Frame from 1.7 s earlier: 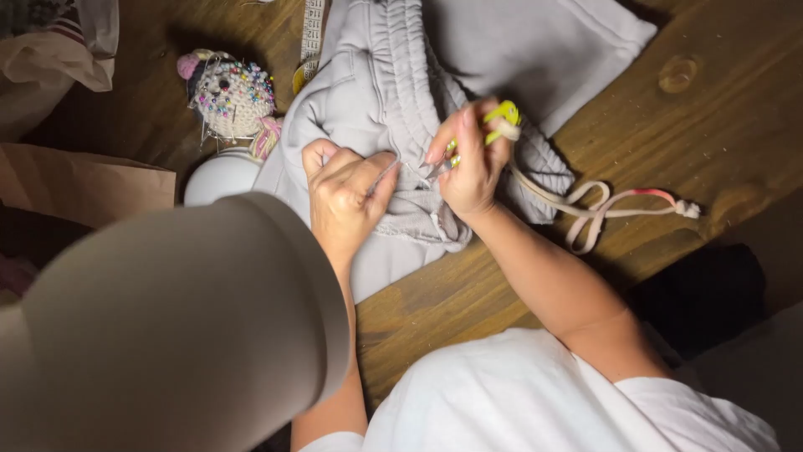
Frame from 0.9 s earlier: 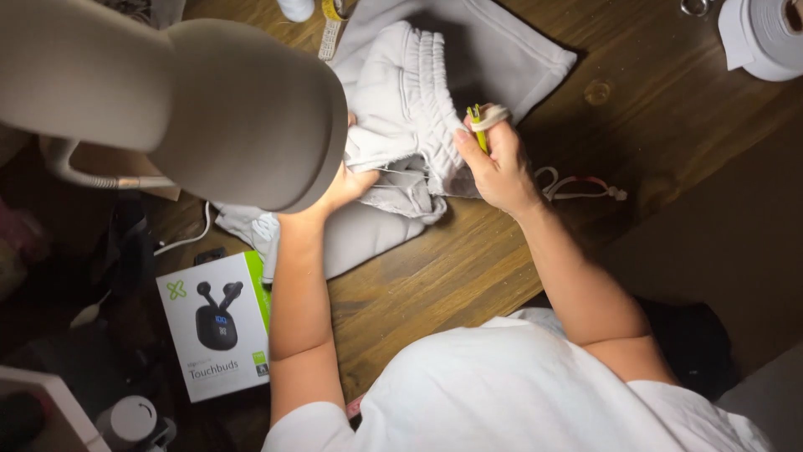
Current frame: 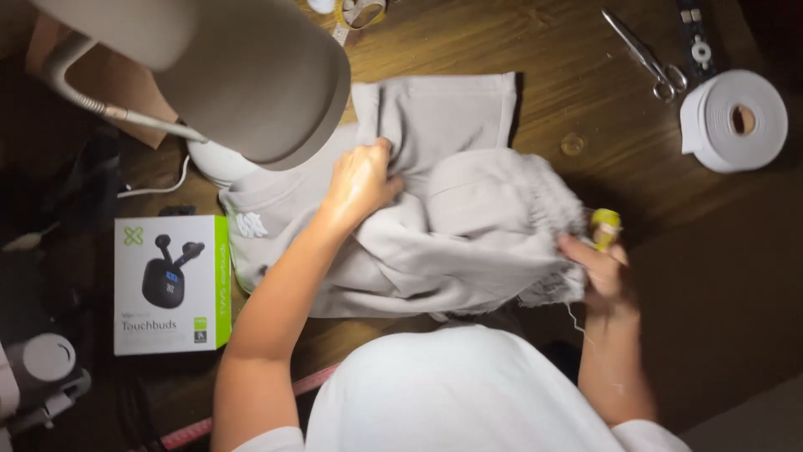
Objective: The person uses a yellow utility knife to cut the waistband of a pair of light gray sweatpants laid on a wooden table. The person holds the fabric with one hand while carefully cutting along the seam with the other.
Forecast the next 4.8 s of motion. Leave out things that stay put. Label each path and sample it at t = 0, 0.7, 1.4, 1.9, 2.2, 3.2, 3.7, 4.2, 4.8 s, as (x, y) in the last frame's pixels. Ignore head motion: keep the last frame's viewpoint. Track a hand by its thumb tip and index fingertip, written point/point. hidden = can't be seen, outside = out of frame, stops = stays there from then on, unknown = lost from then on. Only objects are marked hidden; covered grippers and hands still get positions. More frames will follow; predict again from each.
light gray sweatpants: (420, 213) (375, 217) (360, 203) (358, 208) (357, 198) (356, 198) (354, 198) stops
yellow thread snips with cord: (604, 231) (498, 156) (557, 113) (478, 149) (487, 153) (476, 158) (485, 159) stops
left hand: (390, 180)/(378, 164) (404, 190)/(362, 169) (455, 189)/(454, 185) (433, 175)/(435, 175) (434, 174)/(439, 173) (434, 175)/(438, 175) (432, 174)/(438, 175) (432, 171)/(437, 175) (432, 168)/(437, 172)
right hand: (563, 239)/(569, 237) (464, 166)/(464, 139) (527, 106)/(513, 128) (495, 119)/(474, 144) (491, 127)/(480, 147) (450, 145)/(458, 162) (475, 137)/(474, 161) (461, 145)/(460, 167) (470, 145)/(466, 164)

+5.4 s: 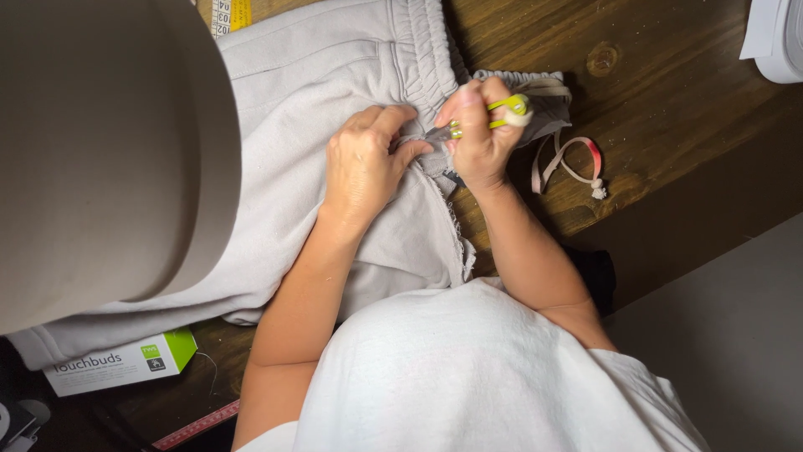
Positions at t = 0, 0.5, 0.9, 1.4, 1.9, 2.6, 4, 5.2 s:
yellow thread snips with cord: (481, 121) (484, 100) (482, 105) (474, 106) (473, 110) (477, 113) (494, 107) (465, 108)
left hand: (435, 146)/(409, 114) (412, 133)/(411, 125) (405, 133)/(413, 125) (407, 132)/(413, 124) (403, 132)/(408, 126) (399, 129)/(402, 127) (396, 142)/(414, 128) (397, 130)/(402, 124)
right hand: (467, 90)/(462, 114) (490, 60)/(467, 102) (481, 73)/(461, 105) (442, 83)/(445, 110) (457, 82)/(449, 112) (452, 86)/(452, 113) (503, 70)/(484, 99) (446, 80)/(444, 106)

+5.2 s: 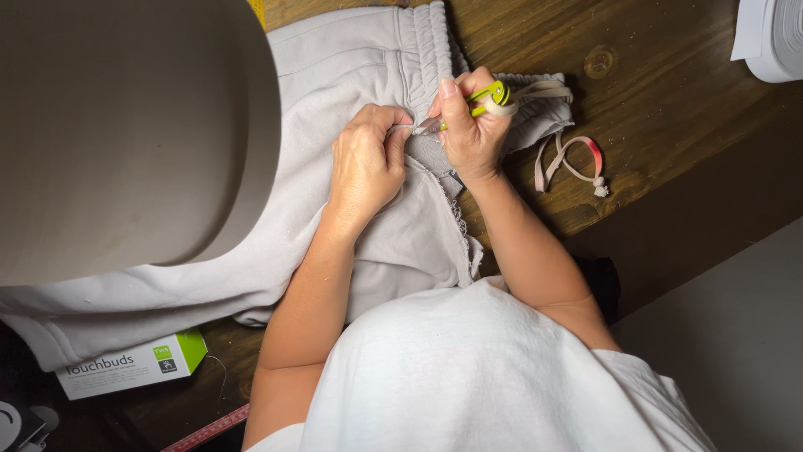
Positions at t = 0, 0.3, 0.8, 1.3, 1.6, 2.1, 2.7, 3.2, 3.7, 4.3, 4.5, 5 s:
light gray sweatpants: (309, 176) (314, 177) (310, 177) (311, 178) (311, 177) (313, 177) (314, 182) (322, 180) (319, 180) (321, 185) stops
yellow thread snips with cord: (468, 107) (461, 118) (472, 109) (469, 108) (478, 104) (467, 105) (468, 111) (482, 97) (474, 92) (468, 87) (472, 84) (460, 86)
right hand: (450, 80)/(448, 105) (426, 98)/(443, 117) (469, 77)/(455, 106) (446, 78)/(446, 106) (471, 72)/(466, 99) (442, 78)/(451, 106) (439, 89)/(448, 111) (476, 64)/(463, 92) (481, 46)/(459, 93) (467, 51)/(450, 92) (476, 46)/(456, 86) (441, 53)/(440, 92)

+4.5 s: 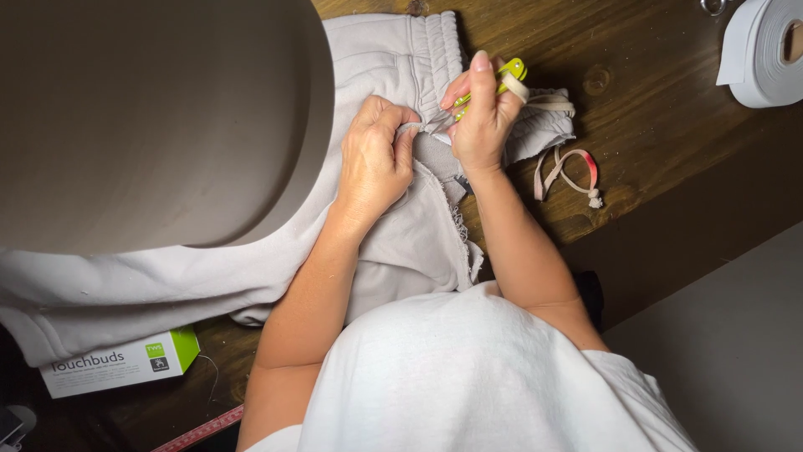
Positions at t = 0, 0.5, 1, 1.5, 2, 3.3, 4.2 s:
light gray sweatpants: (330, 186) (328, 189) (325, 185) (326, 218) (324, 196) (322, 192) (316, 182)
yellow thread snips with cord: (481, 93) (469, 95) (477, 96) (470, 88) (481, 106) (472, 122) (487, 91)
right hand: (487, 57)/(465, 95) (453, 62)/(449, 100) (474, 63)/(457, 98) (463, 54)/(451, 92) (485, 74)/(469, 102) (447, 93)/(447, 120) (488, 64)/(478, 74)

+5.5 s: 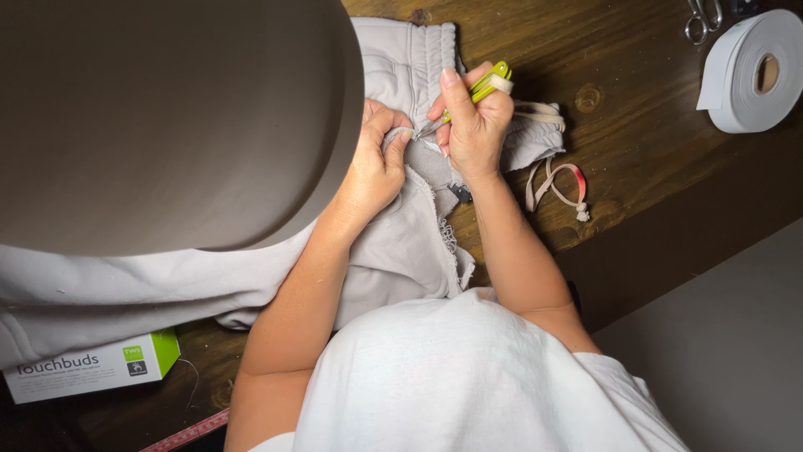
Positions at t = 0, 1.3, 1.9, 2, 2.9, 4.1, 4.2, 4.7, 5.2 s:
light gray sweatpants: (305, 236) (299, 239) (299, 244) (299, 243) (297, 245) (316, 195) (318, 195) (308, 228) (288, 268)
yellow thread snips with cord: (468, 97) (471, 101) (476, 104) (473, 104) (476, 110) (484, 96) (477, 99) (472, 102) (485, 108)
right hand: (451, 70)/(454, 94) (454, 75)/(457, 94) (459, 77)/(467, 95) (455, 77)/(462, 96) (451, 85)/(462, 103) (467, 73)/(468, 85) (460, 74)/(460, 92) (447, 76)/(456, 99) (469, 81)/(473, 104)

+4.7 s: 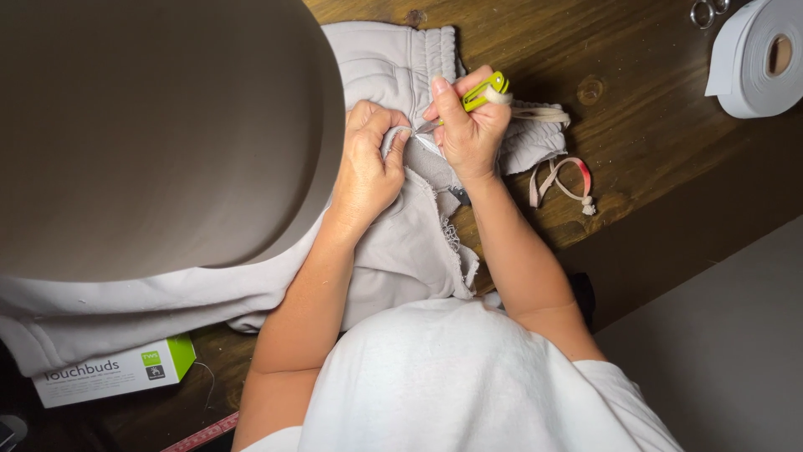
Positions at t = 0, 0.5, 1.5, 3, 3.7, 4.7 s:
light gray sweatpants: (311, 234) (293, 273) (395, 233) (392, 235) (312, 165) (370, 219)
yellow thread snips with cord: (468, 102) (482, 108) (467, 96) (472, 109) (485, 78) (477, 104)
right hand: (442, 78)/(453, 100) (464, 82)/(470, 104) (449, 69)/(458, 92) (441, 87)/(455, 107) (484, 44)/(467, 82) (457, 78)/(463, 99)

